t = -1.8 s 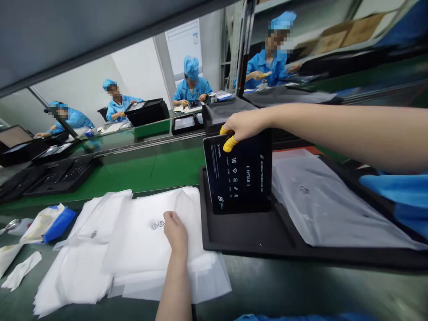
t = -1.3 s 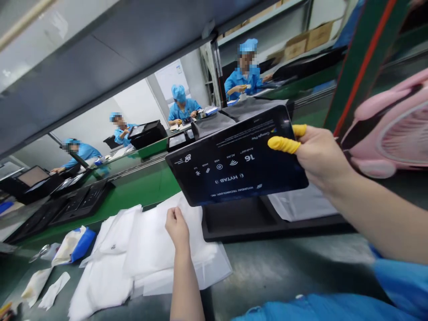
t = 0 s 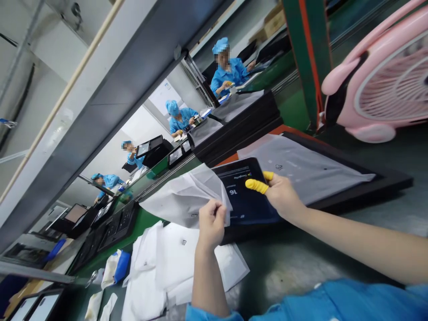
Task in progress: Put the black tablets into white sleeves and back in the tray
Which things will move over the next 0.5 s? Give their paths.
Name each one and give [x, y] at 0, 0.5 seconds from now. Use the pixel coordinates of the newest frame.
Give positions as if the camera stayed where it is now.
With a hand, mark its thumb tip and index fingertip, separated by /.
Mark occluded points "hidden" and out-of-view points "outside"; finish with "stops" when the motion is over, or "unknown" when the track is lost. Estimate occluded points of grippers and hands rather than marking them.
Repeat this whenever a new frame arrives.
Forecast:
black tablet: [234, 193] [228, 201]
white translucent sleeve: [187, 198] [212, 210]
left hand: [218, 204]/[218, 214] [209, 192]/[205, 186]
right hand: [245, 186]/[248, 180] [232, 194]/[234, 191]

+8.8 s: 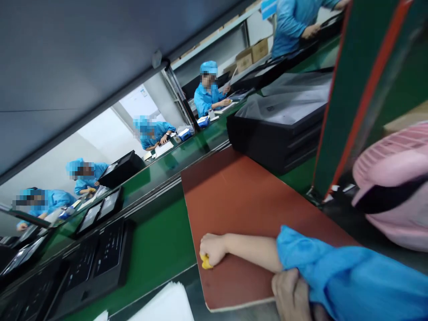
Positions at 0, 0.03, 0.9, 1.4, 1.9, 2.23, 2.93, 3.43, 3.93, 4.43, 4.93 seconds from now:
black foam tray: [94, 267] [94, 267] [94, 267] [94, 267] [105, 262] [109, 261] [165, 253] [227, 245] [252, 248] [255, 259] [257, 258]
black tablet: [109, 250] [109, 250] [109, 250] [109, 250] [118, 244] [123, 242] [176, 238] [248, 233] [268, 239] [278, 261] [287, 259]
left hand: [306, 308]/[300, 280] [308, 310]/[303, 283] outside outside [137, 254]/[136, 255] [145, 256]/[141, 262] unknown
right hand: [209, 268]/[211, 263] [210, 269]/[211, 266] outside outside outside outside unknown

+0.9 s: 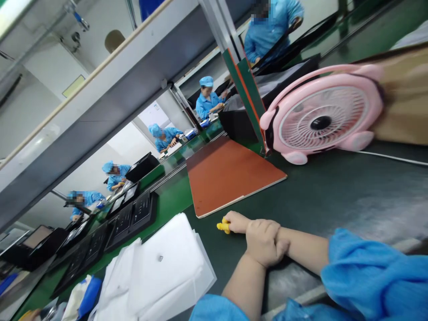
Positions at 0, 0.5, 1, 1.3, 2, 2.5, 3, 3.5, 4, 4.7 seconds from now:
black foam tray: [132, 220] [132, 220] [139, 214] [142, 213] [177, 199] [212, 185] [226, 183] stops
black tablet: [141, 210] [141, 210] [147, 204] [150, 201] [182, 187] [219, 170] [227, 169] [226, 171] [228, 168] [236, 171]
white translucent sleeve: [167, 265] [167, 265] [167, 265] [167, 265] [167, 265] [167, 265] [162, 264] [162, 263] [205, 259] [221, 249]
left hand: [288, 243]/[287, 231] [229, 230]/[233, 227] [160, 201]/[159, 203] [165, 204]/[162, 205] unknown
right hand: [218, 230]/[226, 234] [208, 225]/[219, 233] [209, 233]/[222, 234] [206, 231]/[219, 235] unknown

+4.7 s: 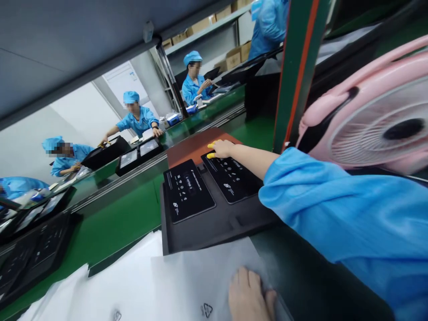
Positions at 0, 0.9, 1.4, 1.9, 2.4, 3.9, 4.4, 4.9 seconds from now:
black tablet: [234, 175] [329, 167] [348, 318] outside [242, 286] [230, 189] [262, 180] [260, 183]
white translucent sleeve: [211, 290] outside outside outside [184, 313] [229, 189] [262, 180] [260, 183]
left hand: [263, 296]/[262, 287] [235, 272]/[240, 273] [201, 294]/[208, 310] outside [221, 275]/[218, 296] [195, 190]/[202, 188] [229, 188]/[224, 176] [163, 285]/[162, 282]
right hand: [211, 155]/[209, 148] [320, 158]/[325, 137] outside/[365, 272] [315, 319]/[294, 283] [268, 268]/[260, 250] outside [255, 290]/[249, 286] [238, 247]/[229, 238]

